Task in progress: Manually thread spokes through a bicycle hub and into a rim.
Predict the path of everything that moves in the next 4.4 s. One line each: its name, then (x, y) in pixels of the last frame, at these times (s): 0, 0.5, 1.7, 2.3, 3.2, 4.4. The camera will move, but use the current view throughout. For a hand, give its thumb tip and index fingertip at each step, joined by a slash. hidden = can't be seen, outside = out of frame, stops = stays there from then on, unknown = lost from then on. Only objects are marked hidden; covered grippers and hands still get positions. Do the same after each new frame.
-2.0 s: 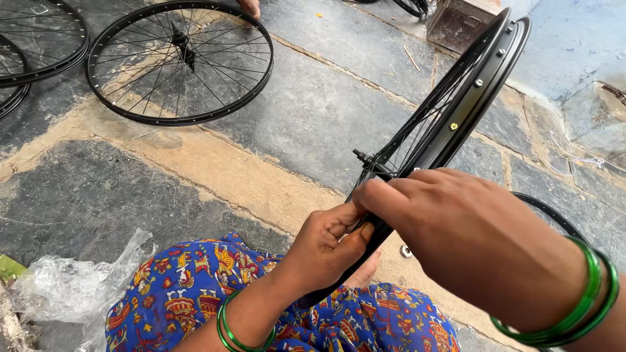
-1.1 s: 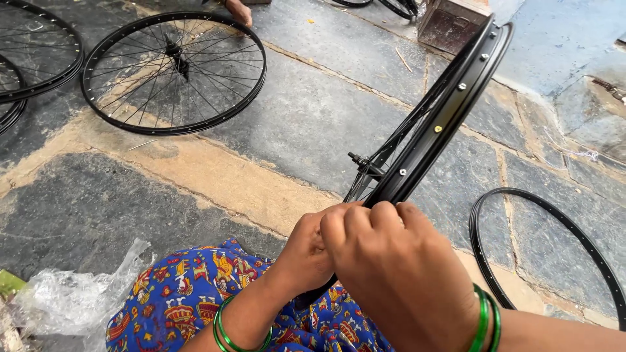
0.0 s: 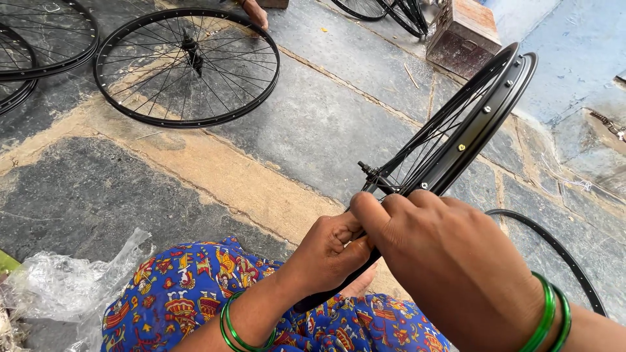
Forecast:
black spoked bicycle wheel: (406, 184) (406, 182) (394, 186) (391, 186) (412, 176) (470, 174)
left hand: (372, 238)/(380, 238) (376, 240)/(367, 249) (367, 238)/(381, 224) (369, 243)/(377, 244) (365, 241)/(369, 229) (369, 212)/(384, 204)
right hand: (398, 245)/(385, 226) (373, 234)/(377, 233) (398, 234)/(378, 224) (390, 258)/(383, 236) (361, 230)/(365, 223) (434, 81)/(447, 99)

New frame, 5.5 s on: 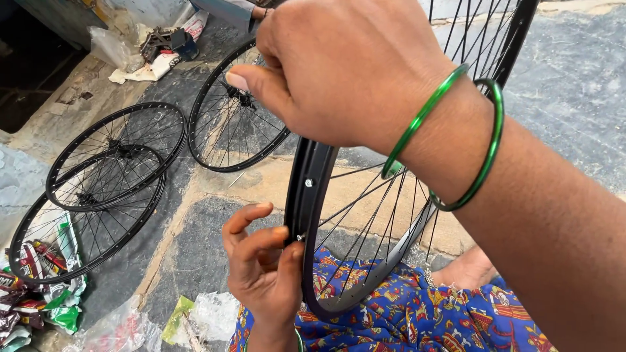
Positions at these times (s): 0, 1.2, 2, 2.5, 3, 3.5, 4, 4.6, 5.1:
black spoked bicycle wheel: (411, 132) (428, 151) (430, 152) (431, 153) (426, 151) (423, 150) (418, 151) (427, 154) (452, 172)
left hand: (297, 240)/(282, 232) (296, 243)/(292, 233) (308, 246)/(304, 242) (302, 247)/(296, 235) (296, 246)/(299, 236) (297, 243)/(293, 234) (288, 249)/(291, 233) (328, 286)/(278, 260) (323, 231)/(262, 180)
right hand: (237, 76)/(300, 78) (325, 242)/(308, 215) (330, 247)/(313, 217) (331, 251)/(324, 239) (326, 244)/(314, 215) (315, 237)/(320, 236) (314, 240)/(308, 220) (359, 255)/(371, 234) (413, 244)/(410, 222)

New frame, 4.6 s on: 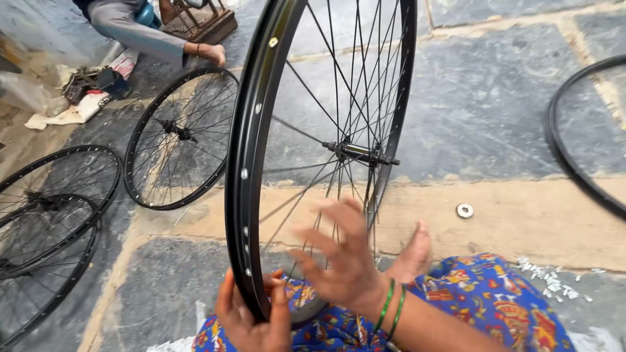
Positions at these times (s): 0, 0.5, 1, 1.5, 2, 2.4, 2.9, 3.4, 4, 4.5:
black spoked bicycle wheel: (347, 152) (352, 159) (353, 159) (345, 156) (353, 159) (339, 165) (323, 166) (313, 182) (363, 157) (341, 155)
left hand: (279, 288)/(225, 273) (252, 229)/(185, 190) (281, 227)/(273, 205) (286, 223)/(279, 210) (286, 222)/(279, 210) (257, 248)/(243, 193) (266, 252)/(289, 215) (274, 263)/(291, 222) (253, 243)/(268, 215) (214, 256)/(230, 238)
right hand: (298, 250)/(301, 226) (354, 236)/(350, 216) (310, 239)/(305, 181) (356, 211)/(358, 213) (331, 262)/(331, 232) (340, 208)/(333, 207) (309, 206)/(304, 205) (493, 213)/(488, 198) (608, 272)/(613, 270) (611, 270)/(616, 269)

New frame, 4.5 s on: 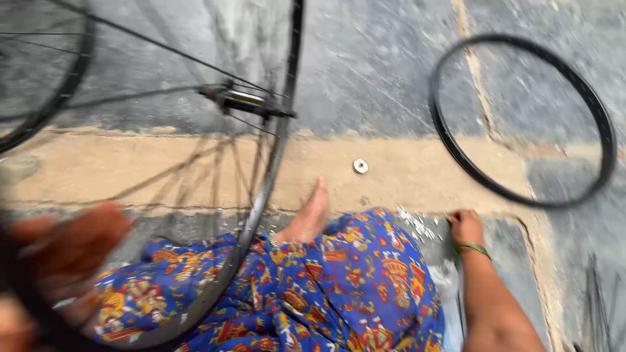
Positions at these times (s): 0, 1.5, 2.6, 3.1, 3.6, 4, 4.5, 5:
black spoked bicycle wheel: (220, 100) outside outside outside (0, 187) (56, 135) (140, 100) (218, 88)
small silver spoke nipple: hidden hidden hidden hidden hidden (51, 255) (92, 234) (87, 236)
left hand: (5, 239)/(42, 210) (35, 314)/(84, 225) (70, 311)/(98, 291) (51, 314)/(61, 285) (45, 278)/(6, 268) (64, 262)/(21, 246) (86, 252)/(56, 238) (78, 247)/(55, 239)
right hand: (451, 215)/(453, 214) outside outside outside outside outside outside outside

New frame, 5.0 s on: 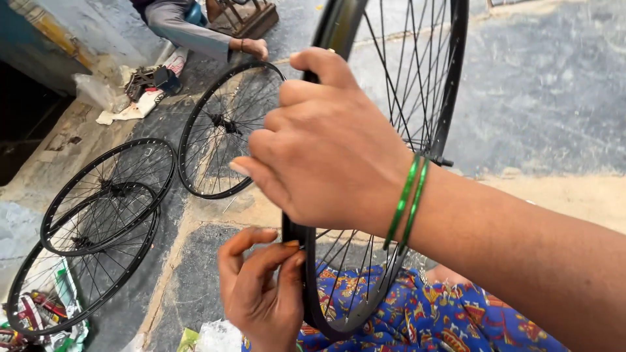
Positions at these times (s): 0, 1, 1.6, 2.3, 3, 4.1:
black spoked bicycle wheel: (391, 154) (434, 148) (421, 147) (394, 154) (394, 160) (329, 172)
left hand: (296, 252)/(287, 245) (304, 252)/(298, 246) (310, 248)/(310, 238) (311, 250)/(306, 240) (305, 312)/(309, 248) (314, 297)/(331, 270)
right hand: (239, 164)/(289, 166) (261, 159)/(310, 158) (339, 233)/(322, 210) (328, 240)/(333, 234) (335, 237)/(335, 234) (317, 212)/(318, 199)

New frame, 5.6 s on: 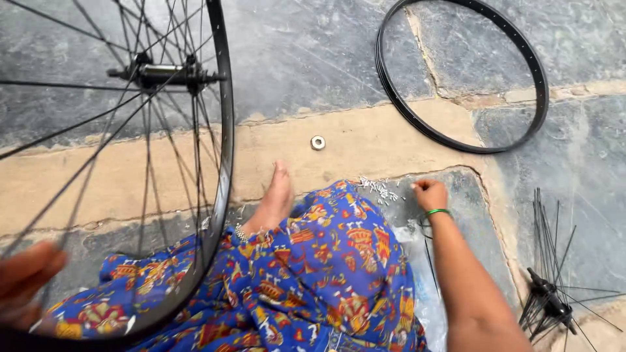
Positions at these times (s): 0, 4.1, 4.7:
black spoked bicycle wheel: (156, 76) outside outside
left hand: (86, 266)/(105, 243) outside outside

